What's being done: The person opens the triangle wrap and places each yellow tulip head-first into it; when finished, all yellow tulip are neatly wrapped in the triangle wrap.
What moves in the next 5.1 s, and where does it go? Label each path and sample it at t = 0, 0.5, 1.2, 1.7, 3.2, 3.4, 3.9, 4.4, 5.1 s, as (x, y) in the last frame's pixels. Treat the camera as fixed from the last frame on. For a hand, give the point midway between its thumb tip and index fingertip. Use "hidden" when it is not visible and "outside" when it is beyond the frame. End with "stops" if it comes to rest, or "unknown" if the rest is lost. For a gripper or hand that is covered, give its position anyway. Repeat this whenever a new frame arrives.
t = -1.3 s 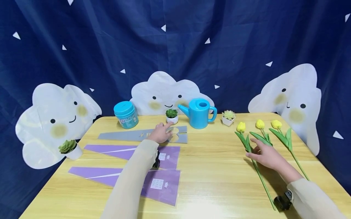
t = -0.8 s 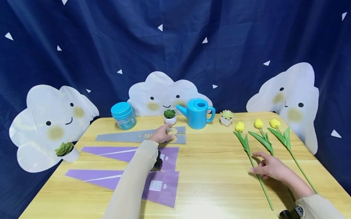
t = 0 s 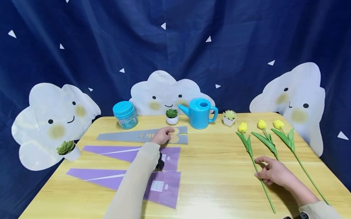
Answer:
yellow tulip: (253, 160) (253, 159) (255, 159) (256, 160) (257, 136) (257, 136) (251, 132) (243, 130) (230, 130)
right hand: (254, 169) (255, 169) (257, 169) (258, 169) (252, 145) (252, 144) (247, 136) (237, 134) (220, 133)

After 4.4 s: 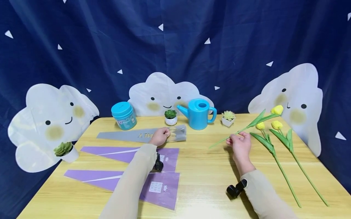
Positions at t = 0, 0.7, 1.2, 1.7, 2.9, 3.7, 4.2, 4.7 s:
yellow tulip: (242, 130) (229, 131) (219, 132) (206, 134) (204, 135) stops
right hand: (235, 135) (219, 133) (209, 133) (197, 136) (219, 126) (202, 133) (204, 135) (200, 136)

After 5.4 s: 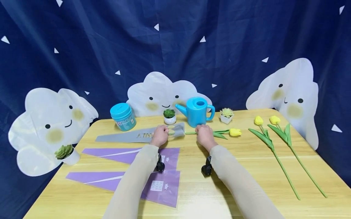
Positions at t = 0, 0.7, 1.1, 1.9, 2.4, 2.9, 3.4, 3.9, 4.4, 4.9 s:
yellow tulip: (201, 133) (197, 134) (189, 135) (190, 136) (189, 136) (188, 136) (182, 135) stops
gray triangular flower wrap: (147, 136) (149, 135) (150, 135) (151, 135) (150, 136) (152, 136) stops
left hand: (166, 132) (169, 131) (170, 133) (171, 134) (170, 135) (172, 134) stops
right hand: (197, 134) (193, 133) (186, 134) (195, 137) (195, 136) (193, 135) (190, 135) (189, 135) (192, 138) (198, 137)

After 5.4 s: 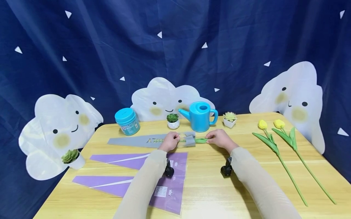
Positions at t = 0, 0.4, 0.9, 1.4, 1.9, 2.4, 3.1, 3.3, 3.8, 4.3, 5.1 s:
yellow tulip: (185, 141) (184, 140) (179, 140) (176, 141) (173, 141) (171, 141) stops
right hand: (206, 141) (206, 140) (200, 140) (197, 141) (196, 142) (195, 139) (197, 141) (196, 140) (194, 140) (197, 141) (198, 140)

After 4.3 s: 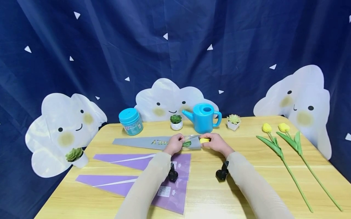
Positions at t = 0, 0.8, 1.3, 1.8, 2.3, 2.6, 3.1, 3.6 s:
yellow tulip: (173, 143) (172, 143) (169, 143) (168, 142) (166, 143) (165, 142) (159, 142) (159, 140)

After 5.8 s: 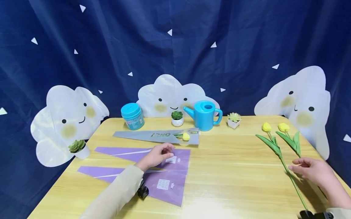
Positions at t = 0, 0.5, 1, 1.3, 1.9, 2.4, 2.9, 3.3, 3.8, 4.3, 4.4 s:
yellow tulip: (284, 162) (284, 162) (284, 162) (282, 163) (284, 163) (285, 163) (283, 160) (279, 157) (275, 151) (268, 145) (265, 143)
left hand: (173, 152) (172, 159) (172, 159) (172, 159) (170, 158) (170, 158) (170, 157) (171, 157) (171, 155) stops
right hand: (291, 163) (289, 180) unknown

